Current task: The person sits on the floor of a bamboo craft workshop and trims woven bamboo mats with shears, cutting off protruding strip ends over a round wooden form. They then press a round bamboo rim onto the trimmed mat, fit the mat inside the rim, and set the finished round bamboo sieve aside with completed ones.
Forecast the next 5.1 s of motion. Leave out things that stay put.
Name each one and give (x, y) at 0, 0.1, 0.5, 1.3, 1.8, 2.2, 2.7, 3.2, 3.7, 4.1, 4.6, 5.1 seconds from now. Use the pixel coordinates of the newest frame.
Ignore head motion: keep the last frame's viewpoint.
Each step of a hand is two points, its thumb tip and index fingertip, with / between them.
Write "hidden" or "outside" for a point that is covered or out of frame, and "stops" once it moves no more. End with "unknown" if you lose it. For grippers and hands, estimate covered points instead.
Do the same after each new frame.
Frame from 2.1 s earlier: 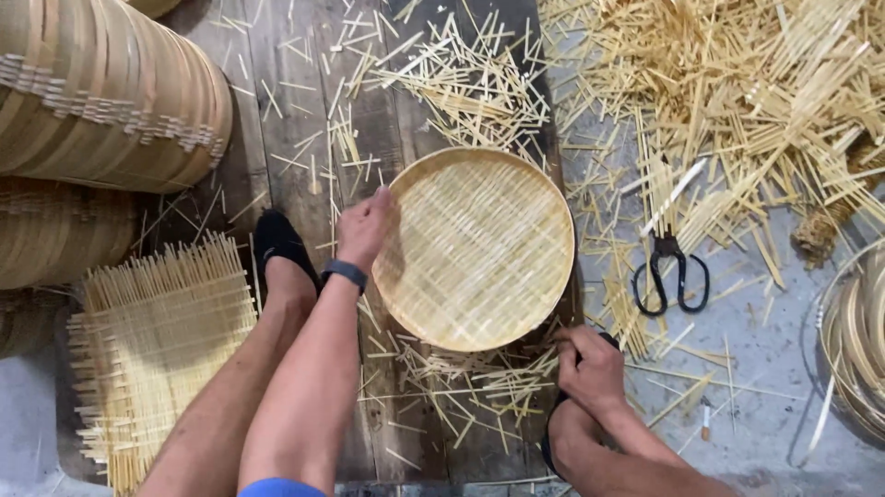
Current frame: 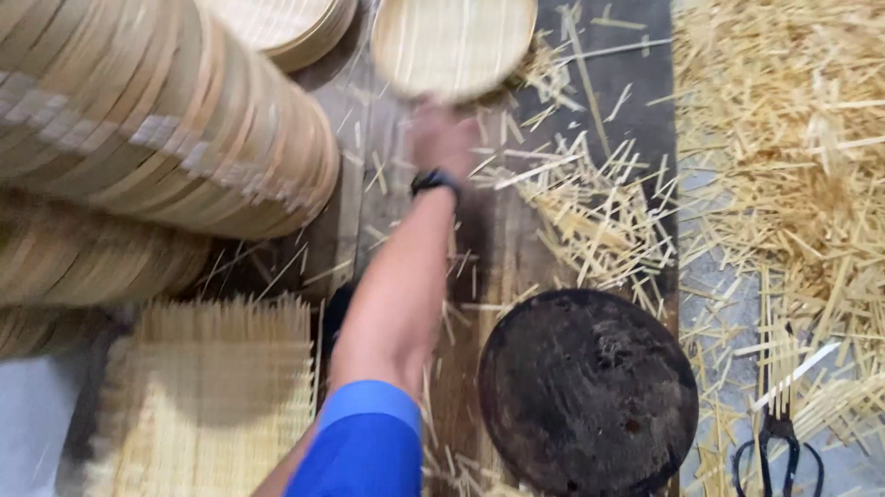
round woven bamboo sieve: (454, 28) (443, 2) (443, 2) hidden hidden hidden hidden hidden hidden hidden hidden hidden
square woven bamboo mat: (207, 407) (207, 407) (193, 452) (546, 404) (585, 410) (594, 411) (583, 403) stops
round bamboo rim hoop: hidden hidden hidden hidden hidden hidden outside (725, 474) (592, 401) (573, 380) (569, 386) (575, 378)
left hand: (463, 134)/(427, 107) (478, 172)/(473, 136) (317, 413)/(266, 378) outside/(505, 486) (455, 375)/(423, 352) (477, 384)/(468, 371) (467, 383)/(415, 356) (486, 375)/(528, 372) (434, 365)/(451, 381) (466, 368)/(461, 361) (466, 378)/(456, 368) (470, 372)/(460, 364)

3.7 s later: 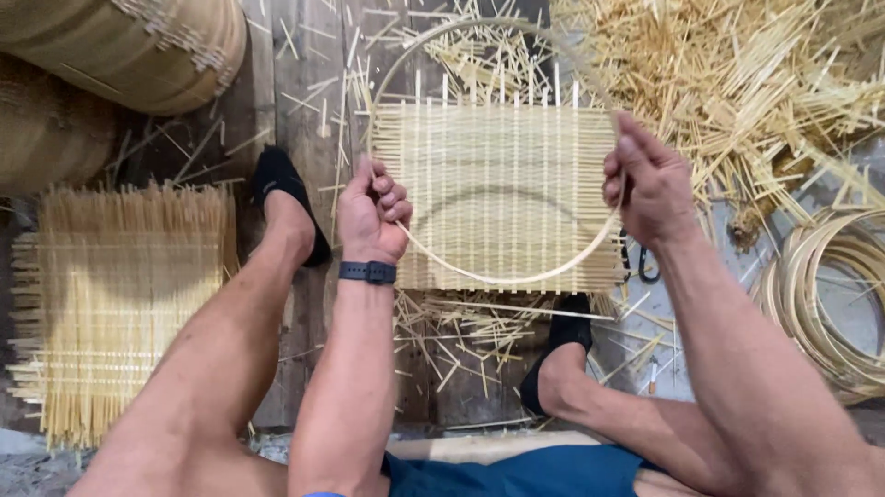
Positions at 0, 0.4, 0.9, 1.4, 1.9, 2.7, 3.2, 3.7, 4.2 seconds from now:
square woven bamboo mat: (495, 193) (495, 193) (495, 193) (495, 193) (495, 193) (516, 180) (513, 185) (506, 198) (506, 207)
round bamboo rim hoop: (494, 152) (485, 180) (485, 194) (489, 189) (492, 186) (509, 195) (512, 199) (502, 207) (502, 214)
left hand: (362, 157)/(379, 168) (395, 187)/(390, 185) (398, 207)/(387, 202) (401, 206)/(391, 202) (406, 183)/(390, 177) (483, 111)/(485, 102) (495, 103)/(491, 117) (490, 111)/(481, 128) (451, 122)/(438, 152)
right hand: (629, 138)/(621, 113) (573, 180)/(575, 160) (568, 184)/(576, 178) (573, 187)/(579, 182) (557, 192)/(570, 171) (454, 283)/(457, 230) (527, 114)/(518, 110) (557, 120)/(546, 120) (564, 126)/(555, 126)

